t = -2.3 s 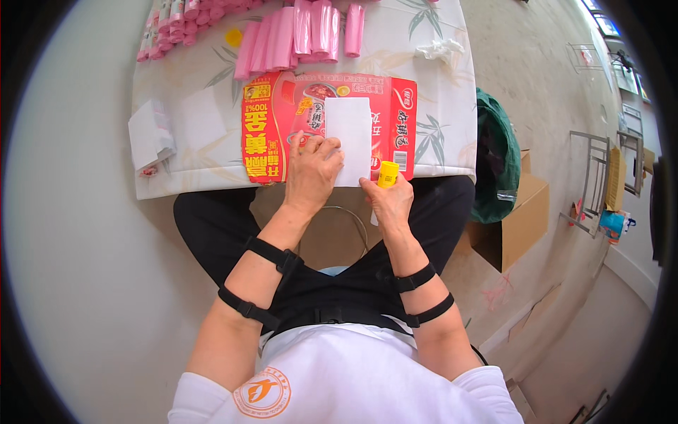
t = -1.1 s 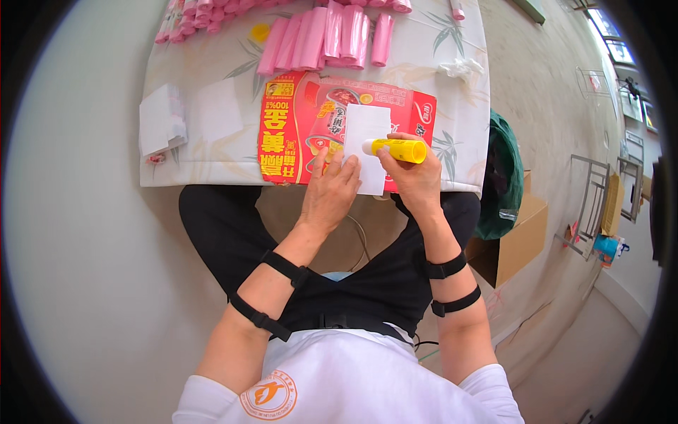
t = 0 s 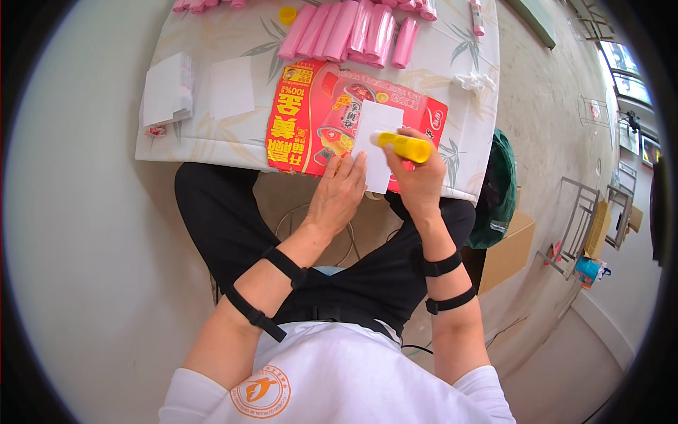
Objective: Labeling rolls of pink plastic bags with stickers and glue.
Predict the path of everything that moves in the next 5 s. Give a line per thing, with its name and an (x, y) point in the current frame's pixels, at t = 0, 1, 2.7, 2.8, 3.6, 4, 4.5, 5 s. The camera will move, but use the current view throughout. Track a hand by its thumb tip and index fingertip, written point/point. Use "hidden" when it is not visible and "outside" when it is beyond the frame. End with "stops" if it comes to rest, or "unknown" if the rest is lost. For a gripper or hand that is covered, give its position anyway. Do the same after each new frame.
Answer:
yellow glue stick: (403, 145) (379, 146) (396, 138) (403, 142) (396, 124) (391, 115) (412, 131) (425, 141)
right hand: (388, 148)/(403, 132) (371, 150)/(382, 132) (386, 141)/(399, 131) (387, 144)/(400, 134) (385, 126)/(396, 122) (377, 122)/(390, 119) (397, 136)/(409, 127) (413, 140)/(426, 138)

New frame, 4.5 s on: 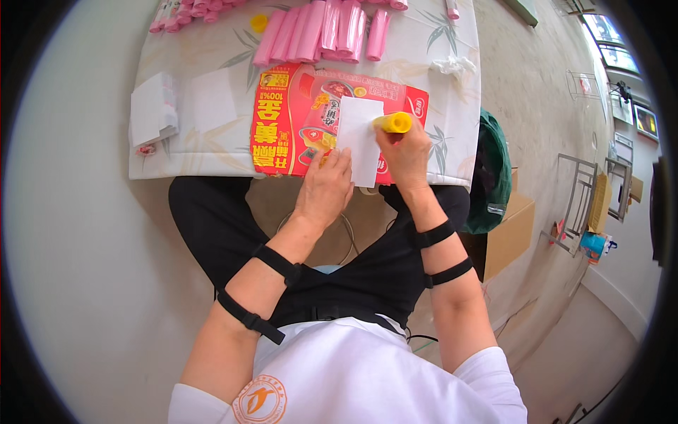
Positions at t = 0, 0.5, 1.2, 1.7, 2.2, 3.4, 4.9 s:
yellow glue stick: (394, 123) (408, 131) (383, 135) (367, 122) (400, 118) (413, 118) (430, 53)
left hand: (350, 183)/(349, 157) (344, 183)/(347, 156) (349, 188)/(349, 155) (349, 188)/(347, 159) (351, 188)/(351, 159) (355, 183)/(349, 158) (359, 149)/(360, 120)
right hand: (380, 129)/(390, 119) (395, 132)/(408, 128) (372, 141)/(383, 130) (353, 128)/(365, 118) (385, 119)/(400, 116) (394, 120)/(408, 110) (411, 58)/(419, 56)

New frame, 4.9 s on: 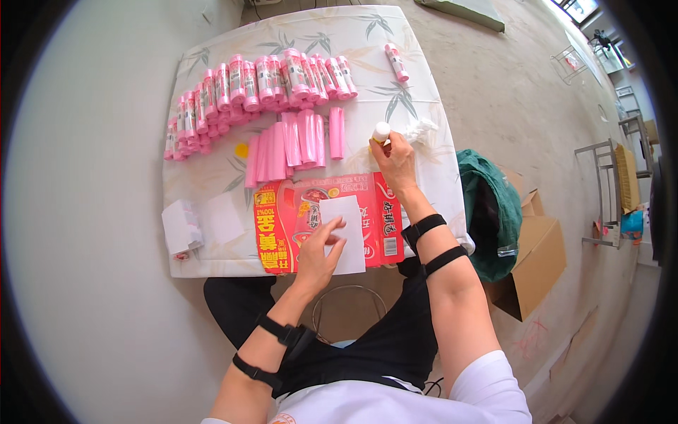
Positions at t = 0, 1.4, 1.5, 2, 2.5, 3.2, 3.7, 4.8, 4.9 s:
roll of pink plastic bags: (337, 132) (311, 302) (314, 324) (316, 378) outside (342, 342) (329, 307) (344, 267) (345, 265)
left hand: (343, 242)/(338, 217) (324, 311)/(322, 288) (327, 331)/(326, 308) (316, 387)/(318, 362) outside/(310, 413) (342, 338)/(340, 323) (324, 305)/(323, 294) (335, 270)/(334, 259) (336, 265)/(332, 256)
right hand: (372, 143)/(381, 137) (325, 328)/(336, 300) (332, 336)/(340, 319) (395, 391)/(371, 374) outside (362, 349)/(362, 339) (347, 317)/(351, 286) (361, 263)/(364, 263) (360, 257)/(366, 258)

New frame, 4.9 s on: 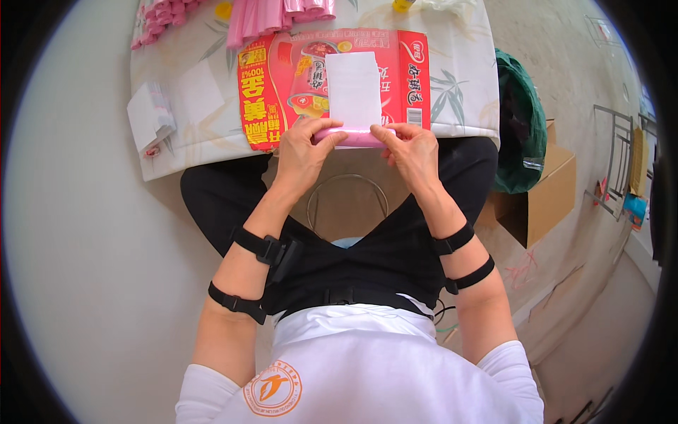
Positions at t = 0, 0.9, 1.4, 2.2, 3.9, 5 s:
roll of pink plastic bags: (354, 138) (356, 124) (358, 122) (355, 121) (356, 110) (349, 104)
left hand: (342, 139)/(337, 128) (343, 119)/(335, 115) (344, 117)/(337, 113) (351, 112)/(349, 110) (350, 111)/(346, 109) (322, 103)/(320, 90)
right hand: (374, 128)/(380, 132) (374, 110)/(390, 119) (372, 110)/(388, 118) (374, 147)/(378, 130) (368, 113)/(372, 106) (366, 114)/(363, 106)

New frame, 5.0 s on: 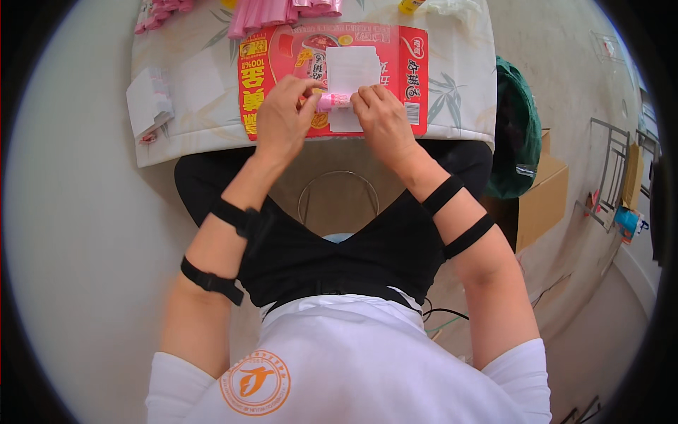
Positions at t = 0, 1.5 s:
left hand: (321, 98)/(320, 85) (354, 140)/(353, 122)

